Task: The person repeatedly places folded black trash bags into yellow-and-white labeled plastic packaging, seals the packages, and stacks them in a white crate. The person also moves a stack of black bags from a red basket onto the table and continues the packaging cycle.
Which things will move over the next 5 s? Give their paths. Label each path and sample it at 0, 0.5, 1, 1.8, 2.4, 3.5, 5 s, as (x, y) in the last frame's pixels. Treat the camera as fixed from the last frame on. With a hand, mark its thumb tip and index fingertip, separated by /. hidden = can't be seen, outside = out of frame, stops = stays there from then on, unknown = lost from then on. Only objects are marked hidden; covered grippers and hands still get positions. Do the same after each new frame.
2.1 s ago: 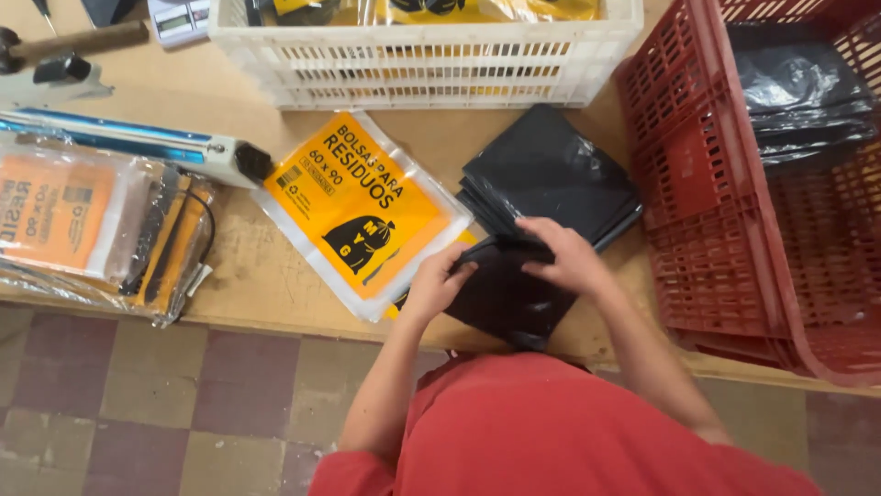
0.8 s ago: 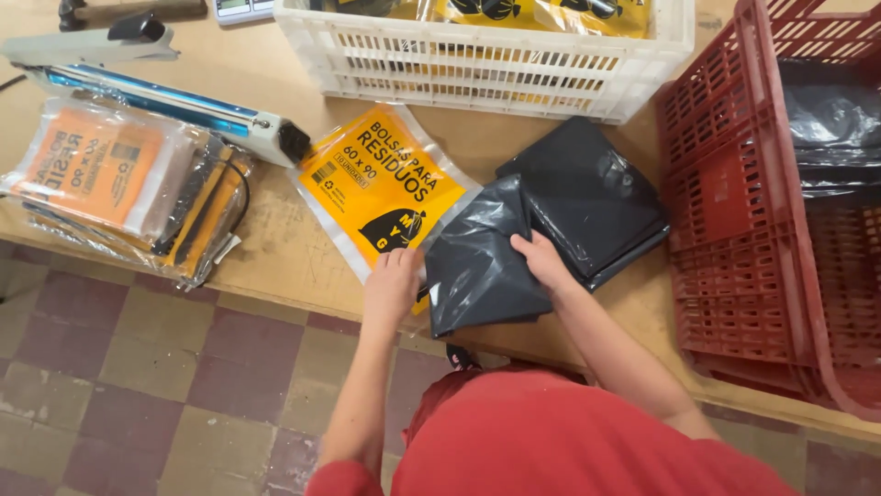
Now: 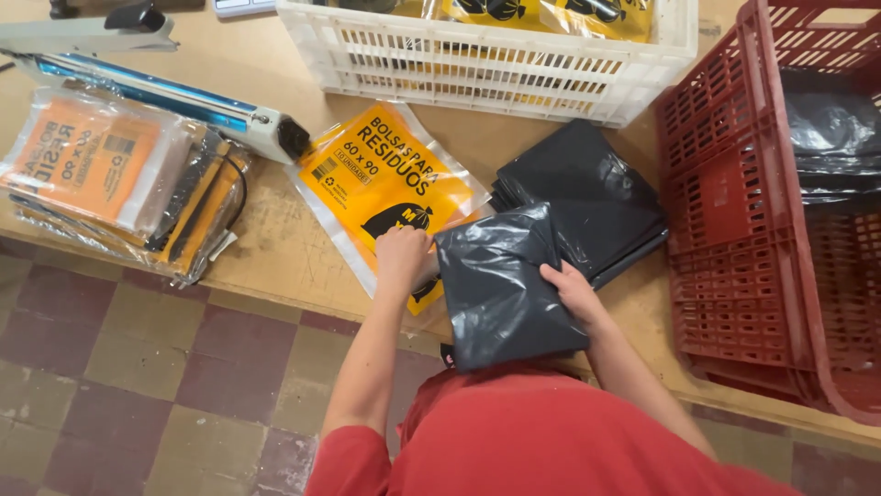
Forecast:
folded black trash bag bundle: (507, 287) (489, 281) (444, 290) (470, 339) hidden (367, 250) hidden
yellow labeled plastic package: (388, 190) (384, 190) (383, 190) (452, 286) (460, 245) (406, 232) outside
left hand: (437, 242)/(423, 249) (427, 238)/(419, 240) (415, 254)/(415, 252) (447, 371)/(432, 385) (445, 276)/(431, 255) (347, 214)/(337, 213) (352, 169)/(346, 158)
right hand: (540, 265)/(538, 263) (519, 260)/(519, 253) (473, 230)/(481, 224) (536, 343)/(537, 352) (521, 214)/(520, 237) (510, 223)/(509, 236) (564, 247)/(557, 230)

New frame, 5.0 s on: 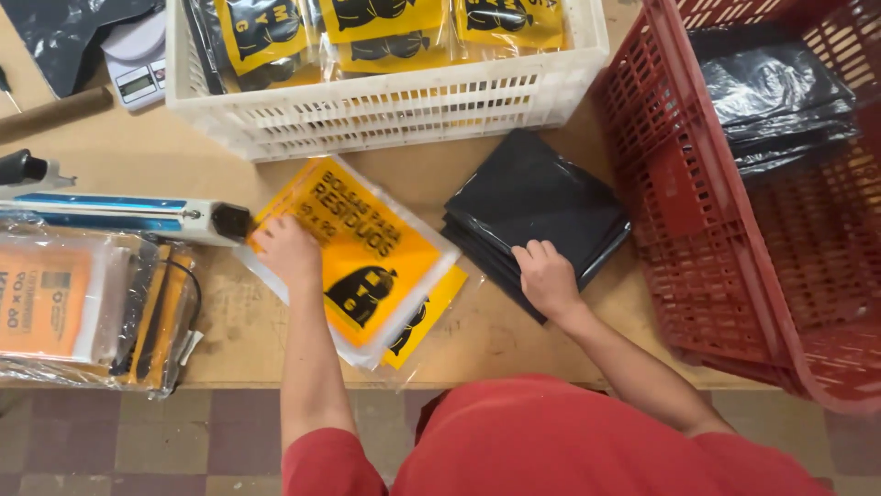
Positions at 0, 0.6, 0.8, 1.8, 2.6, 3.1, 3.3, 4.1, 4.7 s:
folded black trash bag bundle: (540, 209) (510, 278) (514, 295) (479, 304) (474, 304) (463, 307) (452, 330) (451, 366) hidden
yellow labeled plastic package: (350, 252) (350, 252) (350, 252) (334, 262) (334, 263) (331, 256) (331, 256) (394, 297) (435, 327)
left hand: (299, 235)/(289, 227) (473, 251)/(473, 237) (468, 268)/(462, 262) (407, 305)/(380, 292) (394, 281)/(384, 293) (383, 288)/(383, 290) (380, 288)/(378, 288) (401, 407)/(405, 401) (378, 385)/(396, 346)
right hand: (529, 266)/(518, 250) (529, 273)/(542, 223) (535, 262)/(535, 252) (512, 280)/(506, 266) (505, 283)/(499, 269) (493, 286)/(486, 271) (465, 302)/(456, 288) (495, 314)/(506, 316) (484, 397)/(484, 414)

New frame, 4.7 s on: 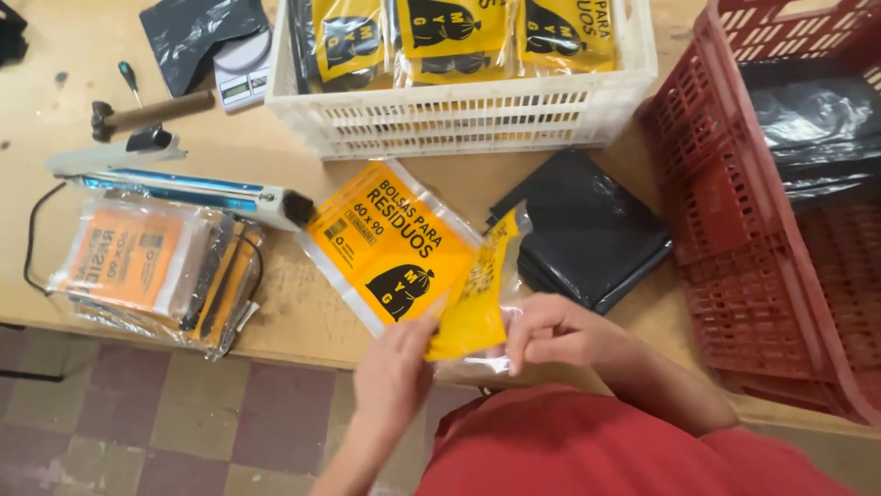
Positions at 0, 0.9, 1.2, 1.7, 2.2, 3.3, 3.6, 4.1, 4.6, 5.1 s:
folded black trash bag bundle: (584, 227) (584, 227) (576, 229) (539, 313) (545, 315) (518, 304) (539, 334) (530, 335) (506, 335) (477, 337)
yellow labeled plastic package: (475, 296) (354, 31) stops
left hand: (415, 356)/(435, 318) (461, 213)/(457, 204) (485, 243)/(471, 251) (502, 286)/(505, 275) (436, 314)/(422, 300) (406, 306)/(405, 307) (433, 310)/(420, 311) (437, 294)/(431, 298) (430, 290)/(428, 287) (432, 288)/(430, 289)
right hand: (516, 354)/(514, 371) (555, 272)/(549, 258) (538, 295)/(530, 294) (554, 286)/(562, 277) (581, 299)/(574, 281) (553, 282)/(549, 273) (578, 312)/(571, 301) (571, 317)/(564, 305) (532, 310)/(526, 295) (476, 307)/(481, 282)

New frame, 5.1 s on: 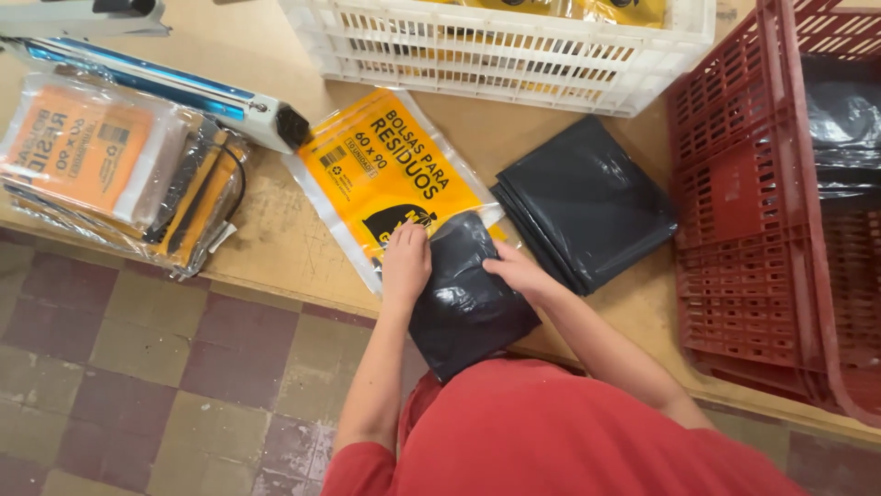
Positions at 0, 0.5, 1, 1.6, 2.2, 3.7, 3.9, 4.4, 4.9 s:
folded black trash bag bundle: (465, 296) (449, 297) (467, 324) (545, 110) hidden hidden hidden hidden hidden
folded black trash bag bundle: (589, 201) (589, 201) (589, 201) (589, 201) (589, 201) (570, 251) (556, 264) (501, 273) (507, 253)
yellow labeled plastic package: (388, 182) (385, 198) (451, 267) (494, 69) outside outside outside hidden hidden
yellow labeled plastic package: hidden hidden (533, 169) (533, 169) (533, 169) (389, 193) (385, 189) (393, 178) (384, 178)
left hand: (426, 240)/(424, 241) (372, 288)/(365, 276) (424, 344)/(419, 328) (465, 65)/(489, 33) (525, 195)/(526, 185) (420, 249)/(420, 247) (414, 232)/(421, 238) (412, 225)/(419, 224) (404, 243)/(406, 240)
right hand: (469, 266)/(476, 242) (470, 221)/(474, 231) (521, 315)/(529, 327) (536, 247)/(535, 236) (548, 250)/(545, 228) (615, 246)/(609, 237) (600, 254)/(596, 243) (543, 258)/(538, 245) (551, 237)/(549, 231)

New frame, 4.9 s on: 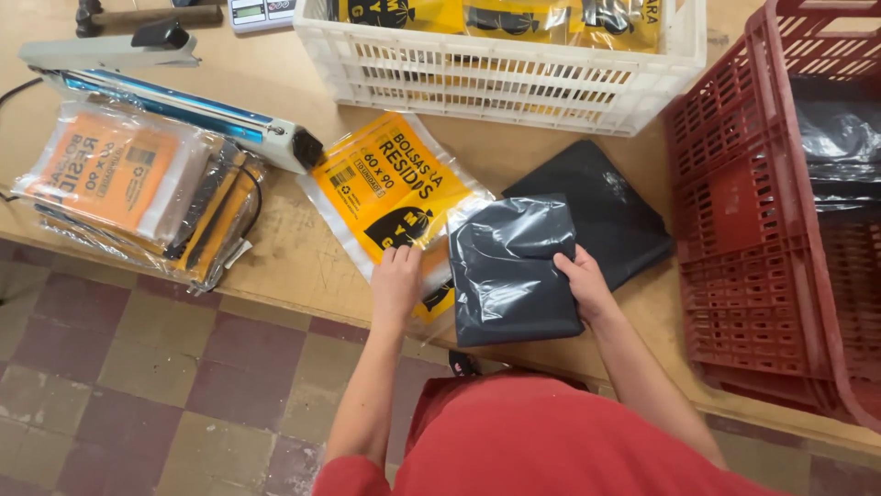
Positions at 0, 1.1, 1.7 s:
folded black trash bag bundle: (513, 270) (524, 295) (470, 303)
left hand: (413, 260)/(415, 257) (453, 238)/(440, 240) (419, 265)/(420, 261)
right hand: (556, 255)/(554, 248) (568, 287)/(562, 277) (495, 232)/(498, 230)

